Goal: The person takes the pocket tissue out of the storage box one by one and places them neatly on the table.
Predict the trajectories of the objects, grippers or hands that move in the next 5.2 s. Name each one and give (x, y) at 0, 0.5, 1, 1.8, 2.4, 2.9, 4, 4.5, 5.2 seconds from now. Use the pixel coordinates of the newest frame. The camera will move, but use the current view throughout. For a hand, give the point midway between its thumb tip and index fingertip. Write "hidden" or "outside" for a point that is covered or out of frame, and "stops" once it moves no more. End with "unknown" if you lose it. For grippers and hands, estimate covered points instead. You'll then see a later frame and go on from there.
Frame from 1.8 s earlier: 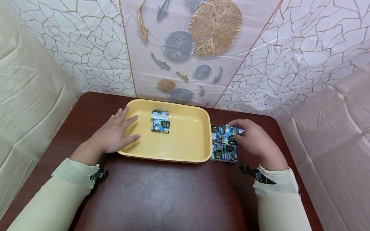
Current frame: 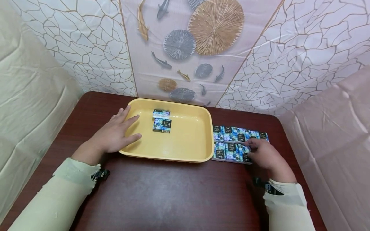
blue floral pocket tissue pack: (161, 114) (161, 114) (161, 114) (161, 114) (161, 114) (158, 114) (162, 112) (181, 115) (218, 124)
right hand: (249, 149) (244, 144) (217, 139) (185, 122) (168, 112) (162, 111) (165, 112) (184, 114) (219, 124)

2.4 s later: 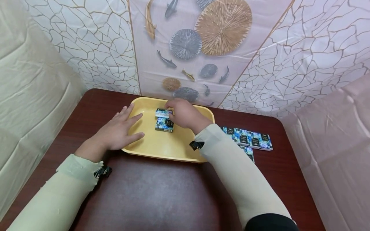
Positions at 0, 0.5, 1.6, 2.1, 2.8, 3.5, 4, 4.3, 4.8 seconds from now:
blue floral pocket tissue pack: (164, 114) (162, 113) (165, 111) (185, 115) (223, 125) (259, 140) (266, 151) (264, 156) (263, 156)
right hand: (171, 111) (166, 110) (169, 111) (188, 114) (223, 125) (257, 138) (271, 146) (270, 149) (271, 151)

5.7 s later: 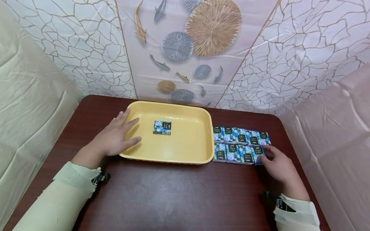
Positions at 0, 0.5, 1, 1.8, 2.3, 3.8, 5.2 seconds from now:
blue floral pocket tissue pack: (162, 128) (162, 128) (162, 128) (162, 128) (162, 128) (162, 128) (222, 130)
right hand: (264, 149) (264, 150) (254, 143) (197, 129) (177, 125) (165, 127) (226, 125)

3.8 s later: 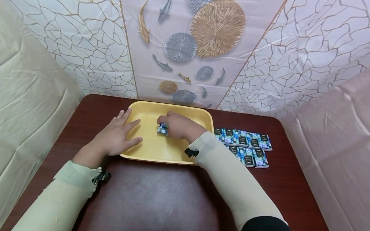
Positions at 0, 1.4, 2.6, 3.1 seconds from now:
blue floral pocket tissue pack: (164, 129) (224, 132) (273, 155) (270, 157)
right hand: (166, 127) (228, 126) (282, 149) (276, 149)

